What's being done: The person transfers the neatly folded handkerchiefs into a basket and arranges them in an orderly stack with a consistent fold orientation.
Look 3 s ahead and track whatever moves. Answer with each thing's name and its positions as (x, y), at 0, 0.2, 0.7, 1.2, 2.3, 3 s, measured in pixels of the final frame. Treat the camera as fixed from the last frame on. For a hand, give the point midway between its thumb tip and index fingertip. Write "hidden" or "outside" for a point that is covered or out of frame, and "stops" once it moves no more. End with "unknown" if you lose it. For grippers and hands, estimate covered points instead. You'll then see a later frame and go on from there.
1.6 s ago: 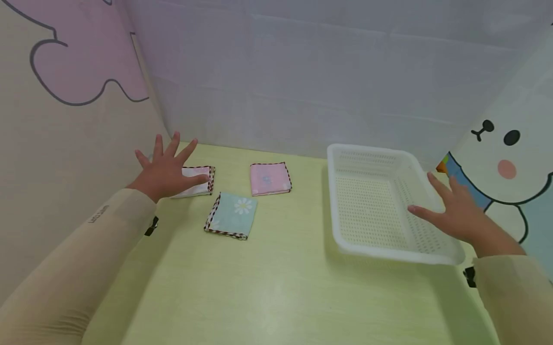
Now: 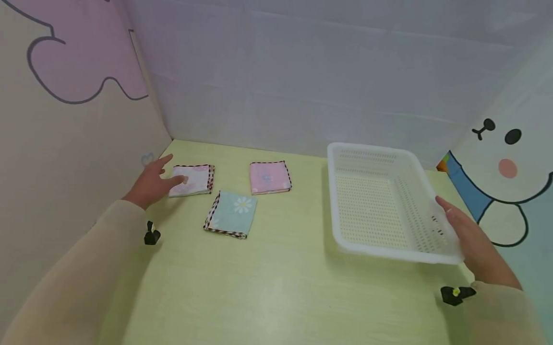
left hand: (178, 166) (179, 167) (178, 170) (177, 178) (180, 178) (179, 170)
right hand: (439, 200) (438, 204) (430, 208) stops

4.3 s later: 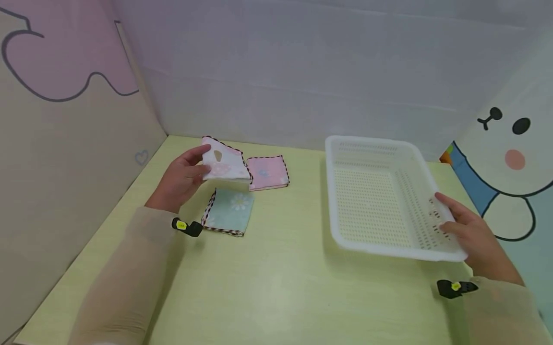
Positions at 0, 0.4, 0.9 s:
white handkerchief with pink pattern: (224, 162) (243, 166) (272, 173)
left hand: (209, 155) (227, 158) (255, 163)

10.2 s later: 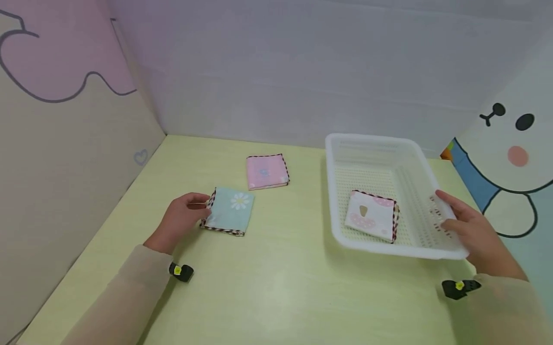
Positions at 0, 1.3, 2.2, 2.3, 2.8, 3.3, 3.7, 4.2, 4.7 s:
mint handkerchief with daisy print: (229, 211) (231, 210) (233, 210) (234, 210) (239, 207) (248, 206) (260, 203) (274, 206) (285, 208)
left hand: (208, 205) (214, 199) (219, 204) (219, 204) (226, 202) (234, 200) (242, 198) (258, 202) (271, 203)

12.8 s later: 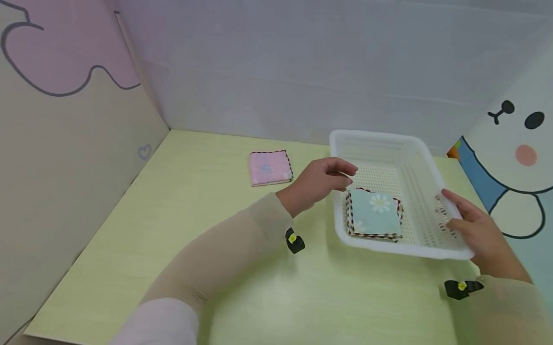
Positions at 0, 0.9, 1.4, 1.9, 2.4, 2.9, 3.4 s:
left hand: (352, 178) (300, 168) (278, 163) (265, 165) (254, 163) (255, 169) (252, 170)

